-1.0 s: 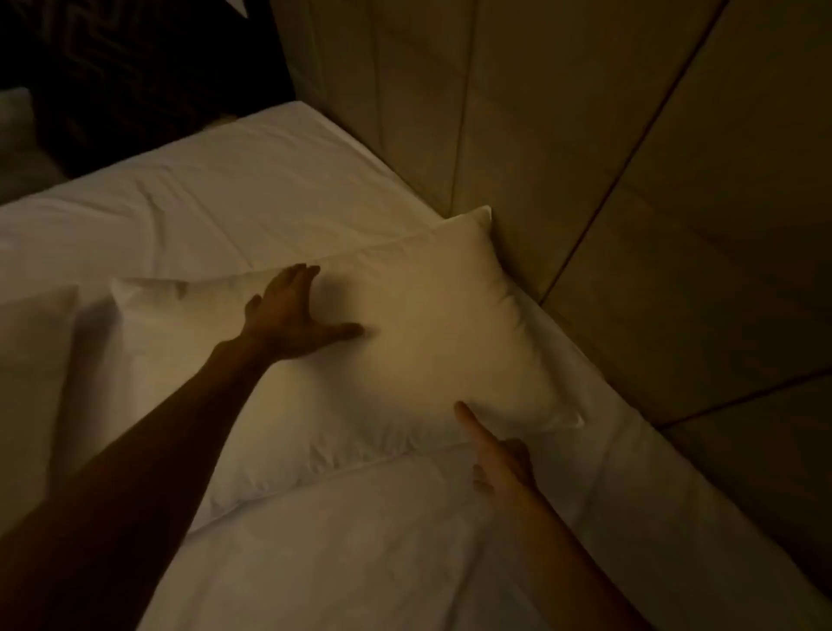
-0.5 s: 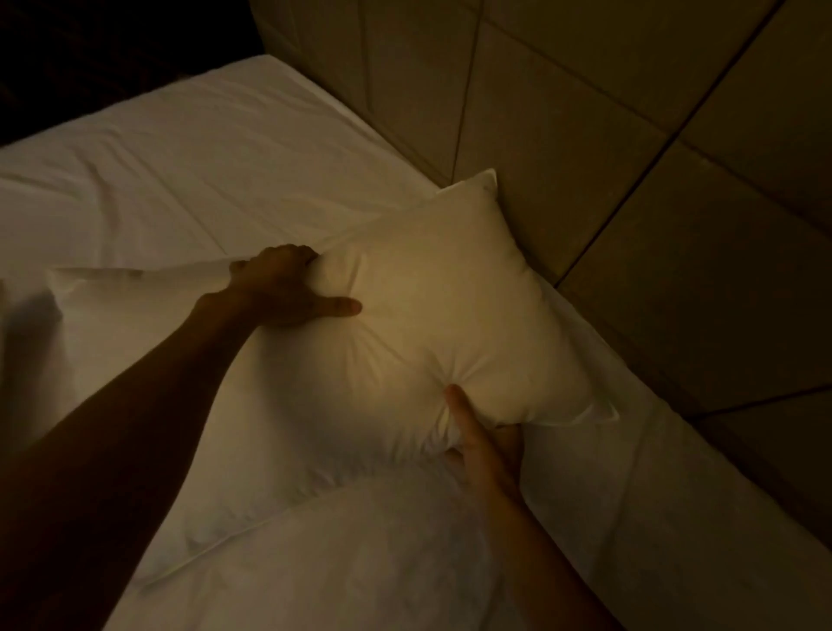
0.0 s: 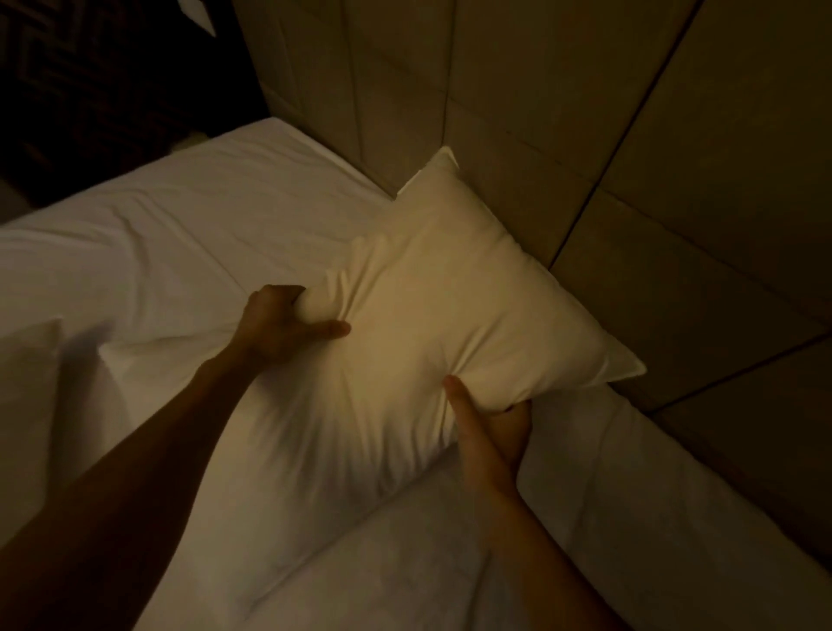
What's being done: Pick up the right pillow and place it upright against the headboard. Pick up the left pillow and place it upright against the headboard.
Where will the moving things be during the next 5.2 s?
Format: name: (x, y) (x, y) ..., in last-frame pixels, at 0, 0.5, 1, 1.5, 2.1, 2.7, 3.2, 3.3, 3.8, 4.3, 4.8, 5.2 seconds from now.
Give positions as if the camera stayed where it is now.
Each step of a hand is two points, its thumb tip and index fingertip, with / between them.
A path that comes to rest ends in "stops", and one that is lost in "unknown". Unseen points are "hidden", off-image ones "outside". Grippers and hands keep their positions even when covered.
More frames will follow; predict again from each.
white pillow: (370, 384) (622, 362) outside (763, 350) (750, 337) (722, 346) (775, 289) stops
white pillow: (23, 416) (23, 416) (23, 416) (23, 416) (23, 416) (23, 416) (23, 416) (23, 416) (23, 416) (23, 416) outside outside
left hand: (350, 326)/(308, 326) (550, 362)/(501, 349) outside/(778, 363) (792, 370)/(706, 291) outside/(823, 236) outside/(745, 243) unknown
right hand: (447, 377)/(493, 368) outside outside outside outside outside unknown

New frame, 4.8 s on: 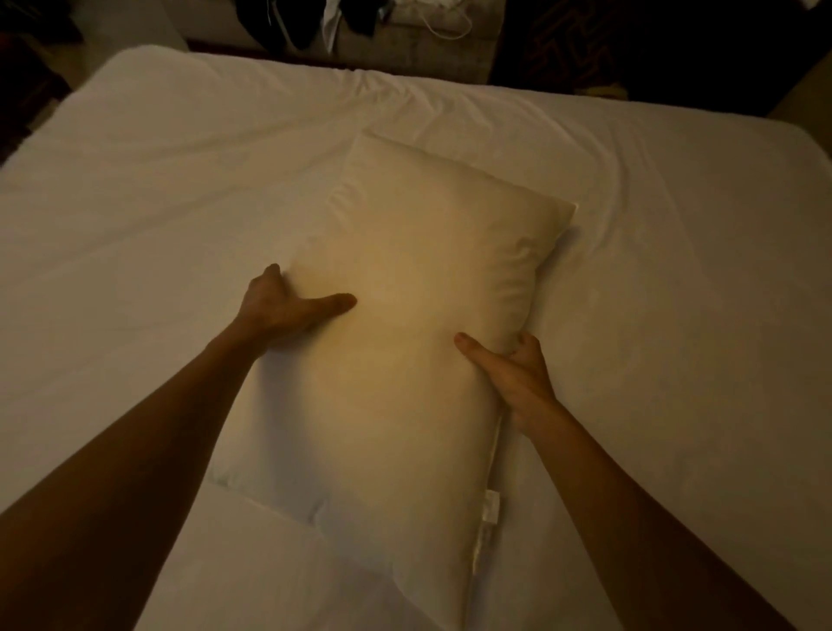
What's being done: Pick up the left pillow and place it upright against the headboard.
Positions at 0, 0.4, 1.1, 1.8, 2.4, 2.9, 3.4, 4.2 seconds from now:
white pillow: (397, 358) (408, 357) (764, 467) outside outside outside outside outside
left hand: (349, 293)/(282, 271) (370, 295)/(311, 287) (733, 340)/(627, 278) outside outside outside outside outside
right hand: (455, 336)/(510, 328) (464, 348)/(486, 350) outside unknown

